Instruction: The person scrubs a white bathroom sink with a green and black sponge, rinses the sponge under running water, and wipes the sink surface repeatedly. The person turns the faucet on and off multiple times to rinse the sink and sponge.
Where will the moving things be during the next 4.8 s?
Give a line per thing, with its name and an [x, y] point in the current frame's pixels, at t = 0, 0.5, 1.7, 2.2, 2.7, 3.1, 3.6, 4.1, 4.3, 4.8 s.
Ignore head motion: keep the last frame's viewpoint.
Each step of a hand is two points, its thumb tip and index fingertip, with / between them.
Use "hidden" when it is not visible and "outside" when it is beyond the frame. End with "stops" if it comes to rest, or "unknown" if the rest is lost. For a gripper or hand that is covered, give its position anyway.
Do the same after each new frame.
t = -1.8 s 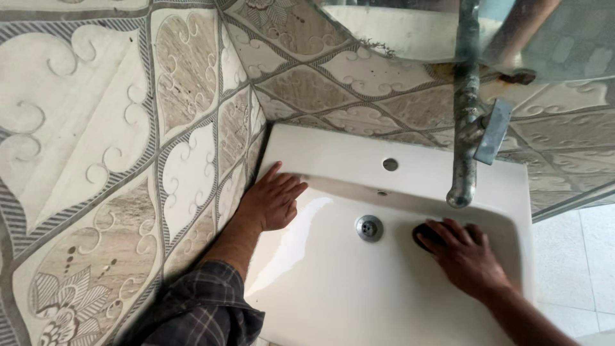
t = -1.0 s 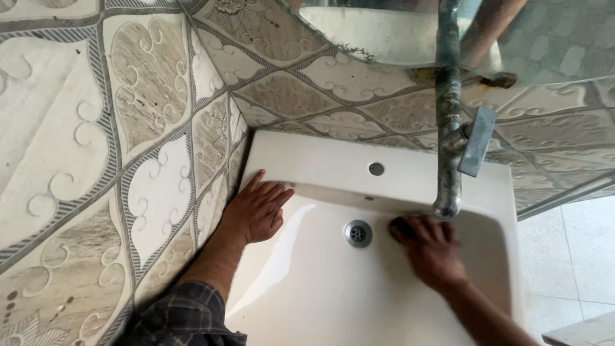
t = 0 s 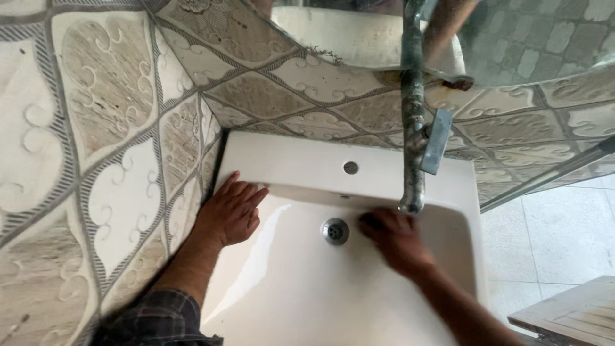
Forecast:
green and black scrub sponge: [373, 224] [240, 253] [272, 335] [322, 278] [356, 262] [431, 313] outside outside [376, 317] [375, 323]
left hand: [257, 211]/[265, 188] [255, 208]/[260, 185] [247, 293]/[235, 259] [296, 320]/[296, 288] [292, 305]/[283, 272] [300, 312]/[290, 279] [300, 309]/[293, 282] [300, 307]/[294, 283] [298, 310]/[293, 283] [301, 316]/[298, 288]
right hand: [381, 242]/[364, 223] [243, 273]/[247, 243] outside/[276, 316] [324, 291]/[320, 266] [350, 277]/[346, 255] [417, 321]/[405, 292] outside/[422, 316] outside/[428, 336] [371, 322]/[370, 293] [371, 330]/[368, 299]

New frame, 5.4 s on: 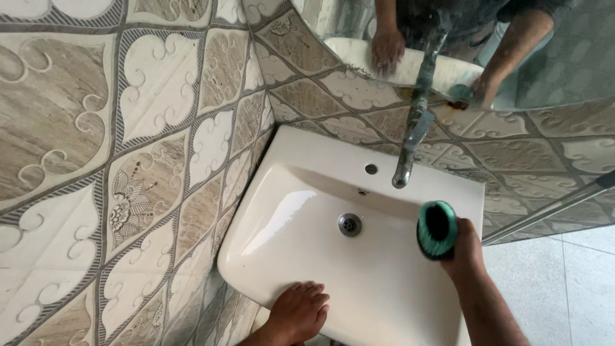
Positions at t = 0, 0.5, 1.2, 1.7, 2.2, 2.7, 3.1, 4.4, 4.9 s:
green and black scrub sponge: [437, 229] [451, 180] stops
left hand: [324, 308]/[324, 298] [322, 296]/[321, 296] [376, 155]/[381, 151] [406, 137]/[409, 138] [378, 182]/[389, 185] [366, 191]/[376, 189] [352, 173]/[360, 171] [357, 190]/[369, 193] [345, 182]/[358, 181]
right hand: [456, 220]/[444, 219] [465, 193]/[472, 191] [397, 177]/[386, 175] [397, 175]/[380, 172] [385, 178]/[377, 191] [390, 189]/[377, 186] [394, 175]/[373, 171] [387, 189]/[382, 188] [381, 174]/[364, 173]

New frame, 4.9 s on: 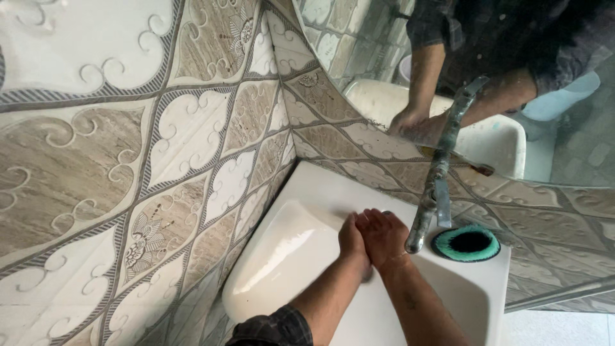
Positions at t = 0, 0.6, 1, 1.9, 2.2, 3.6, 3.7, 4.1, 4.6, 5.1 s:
green and black scrub sponge: [466, 243] [466, 243] [466, 243] [466, 243] [466, 243] [304, 173] stops
left hand: [352, 217]/[365, 217] [333, 189]/[328, 167] [359, 205]/[357, 182] [377, 231]/[387, 239] [379, 217]/[387, 219] [316, 198]/[306, 173] [340, 210]/[337, 191] [362, 216]/[363, 209] [361, 226]/[345, 188] [358, 230]/[348, 184]
right hand: [390, 215]/[372, 211] [409, 242]/[392, 238] [409, 243]/[396, 242] [387, 240]/[382, 240] [422, 226]/[414, 218] [377, 247]/[375, 248] [375, 246]/[375, 248] [384, 228]/[377, 223] [434, 243]/[459, 231] [432, 259]/[462, 248]

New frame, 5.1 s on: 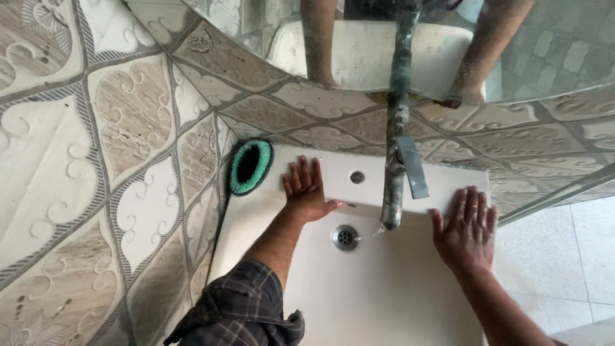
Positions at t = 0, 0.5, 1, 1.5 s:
left hand: [340, 204]/[314, 159] [336, 203]/[313, 160] [338, 205]/[317, 160] [345, 224]/[342, 194]
right hand: [425, 208]/[453, 185] [391, 199]/[408, 173] [353, 194]/[363, 176] [424, 224]/[424, 236]

